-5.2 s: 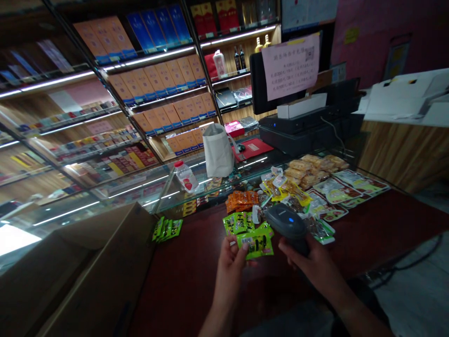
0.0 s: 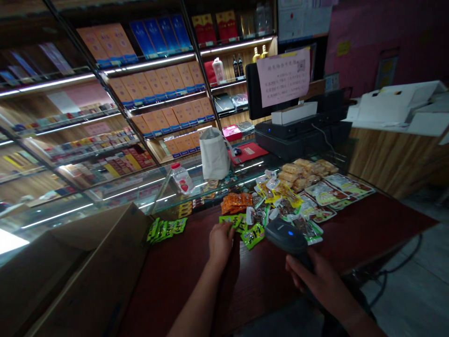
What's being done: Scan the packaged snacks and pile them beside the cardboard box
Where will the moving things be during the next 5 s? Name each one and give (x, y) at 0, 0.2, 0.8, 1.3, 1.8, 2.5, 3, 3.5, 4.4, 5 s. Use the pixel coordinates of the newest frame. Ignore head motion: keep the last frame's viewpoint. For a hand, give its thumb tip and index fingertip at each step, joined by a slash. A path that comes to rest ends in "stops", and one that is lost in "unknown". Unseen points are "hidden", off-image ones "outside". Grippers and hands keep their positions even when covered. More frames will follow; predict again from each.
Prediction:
gray handheld barcode scanner: (288, 240) (283, 239) (276, 228) (270, 233) (271, 235) (264, 249) (259, 258) (259, 258) (269, 257) (281, 244)
green snack packet: (238, 223) (233, 228) (259, 266) (254, 260) (253, 264) (223, 238) (221, 237) (217, 236) (176, 228) (179, 227)
left hand: (233, 228)/(235, 224) (227, 228)/(231, 223) (258, 297)/(255, 270) (243, 257)/(240, 262) (246, 269)/(241, 278) (220, 250)/(220, 252) (217, 250)/(220, 252) (211, 251)/(213, 253) (171, 227)/(175, 227) (229, 231)/(220, 231)
right hand: (285, 254)/(290, 264) (280, 251)/(284, 258) (263, 248)/(269, 242) (261, 263)/(269, 252) (263, 259)/(269, 248) (263, 268)/(266, 271) (259, 279)/(259, 275) (259, 277)/(260, 277) (269, 277)/(274, 282) (280, 259)/(282, 264)

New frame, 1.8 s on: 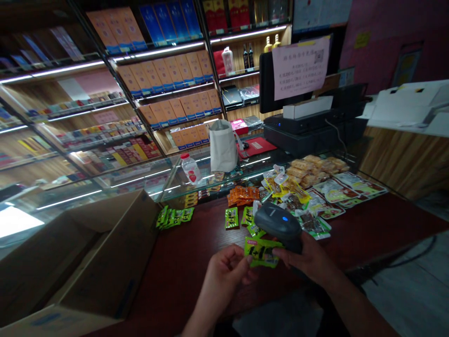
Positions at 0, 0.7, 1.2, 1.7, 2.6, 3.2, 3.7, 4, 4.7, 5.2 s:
gray handheld barcode scanner: (280, 226) (273, 239) (267, 247) (268, 246) (277, 247) (290, 235) (283, 225) (272, 217) (259, 222) (251, 225)
green snack packet: (262, 252) (231, 227) (229, 226) (224, 225) (183, 216) stops
green snack packet: (232, 218) (232, 218) (232, 218) (232, 218) (232, 218) (232, 218) (240, 224) (250, 239) (224, 210) (219, 208)
left hand: (256, 256)/(250, 264) (228, 237)/(228, 240) (226, 238)/(227, 240) (219, 239)/(220, 241) (178, 215)/(181, 215) (234, 221)/(226, 221) (238, 229)/(233, 229) (246, 241)/(245, 240) (221, 215)/(221, 214) (218, 215)/(219, 214)
right hand: (273, 248)/(278, 238) (272, 256)/(273, 260) (269, 265)/(266, 263) (269, 264)/(268, 264) (277, 265)/(280, 271) (290, 249)/(290, 254) (281, 238)/(283, 244) (264, 236)/(271, 232) unknown

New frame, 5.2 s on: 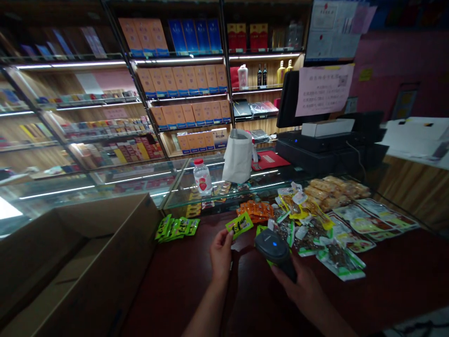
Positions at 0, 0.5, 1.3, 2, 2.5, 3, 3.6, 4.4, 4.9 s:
gray handheld barcode scanner: (274, 249) (275, 251) (295, 260) (301, 263) (328, 246) (345, 252) (334, 250) (323, 247) (315, 263)
green snack packet: (239, 225) (240, 226) (183, 226) (180, 230) (187, 227) stops
green snack packet: (261, 230) (261, 230) (261, 230) (261, 230) (261, 230) (261, 231) (270, 252) (276, 258) (257, 246)
left hand: (233, 232)/(233, 230) (234, 233)/(233, 232) (183, 232)/(180, 232) (173, 226)/(177, 225) (256, 242)/(252, 241) (267, 241)/(255, 236) (271, 256)/(260, 257) (269, 266)/(263, 260) (244, 252)/(240, 246)
right hand: (273, 264)/(273, 252) (275, 268)/(276, 259) (295, 282)/(295, 281) (304, 286)/(301, 283) (327, 265)/(330, 276) (343, 270)/(344, 283) (331, 267)/(333, 283) (317, 268)/(318, 273) unknown

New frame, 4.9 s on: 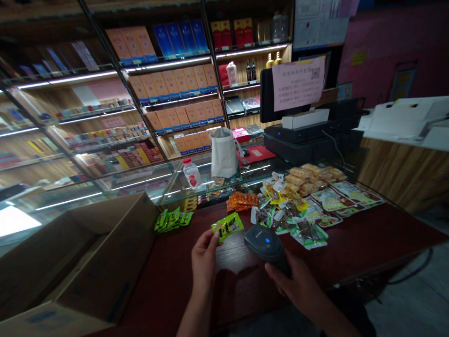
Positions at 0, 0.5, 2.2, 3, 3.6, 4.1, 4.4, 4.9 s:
gray handheld barcode scanner: (272, 235) (264, 249) (272, 245) (302, 229) (289, 228) (283, 235) stops
green snack packet: (228, 227) (226, 227) (176, 216) stops
green snack packet: (256, 233) (256, 233) (256, 233) (264, 236) (269, 249) (279, 267) (279, 264) (273, 266)
left hand: (219, 233)/(219, 229) (218, 233)/(217, 230) (173, 219)/(175, 222) (264, 243)/(257, 238) (265, 252)/(257, 249) (268, 257)/(266, 249) (275, 271)/(267, 251) (269, 269)/(269, 255)

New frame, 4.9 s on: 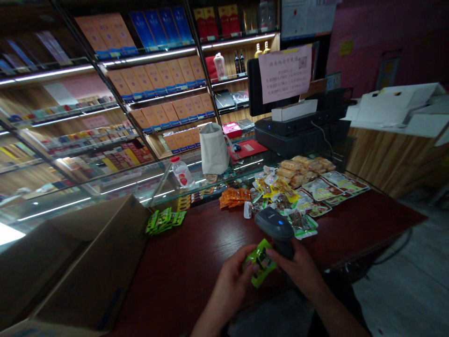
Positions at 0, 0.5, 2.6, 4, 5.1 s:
gray handheld barcode scanner: (276, 229) (281, 227) (267, 242) (291, 219) (293, 221)
green snack packet: (262, 262) (259, 254) (193, 232) (165, 217) (165, 217)
left hand: (260, 264)/(260, 249) (252, 255)/(248, 258) (189, 243)/(185, 244) (196, 217)/(196, 228) (241, 202)/(236, 205)
right hand: (268, 248)/(272, 242) (269, 244)/(273, 236) (265, 258)/(269, 259) (286, 233)/(293, 240) (289, 235)/(295, 244)

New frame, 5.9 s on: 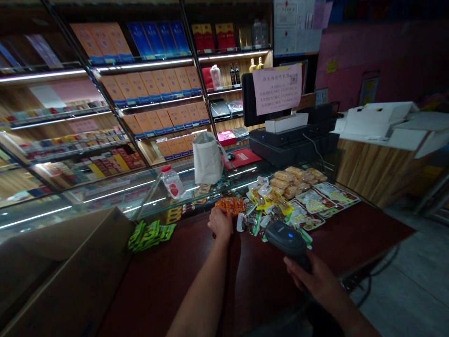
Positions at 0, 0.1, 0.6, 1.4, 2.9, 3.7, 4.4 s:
gray handheld barcode scanner: (288, 242) (288, 242) (272, 244) (246, 247) (250, 260) (255, 262) (263, 255)
orange snack packet: (222, 207) (222, 207) (232, 226) (218, 233) hidden (134, 268) (130, 270)
left hand: (230, 212)/(226, 213) (229, 212)/(227, 214) (226, 233)/(222, 236) (216, 245)/(216, 244) unknown
right hand: (285, 257)/(291, 266) (284, 258)/(291, 266) (268, 260)/(274, 265) (244, 260)/(249, 274) (249, 276)/(257, 290) (254, 279)/(260, 291) (261, 269)/(267, 282)

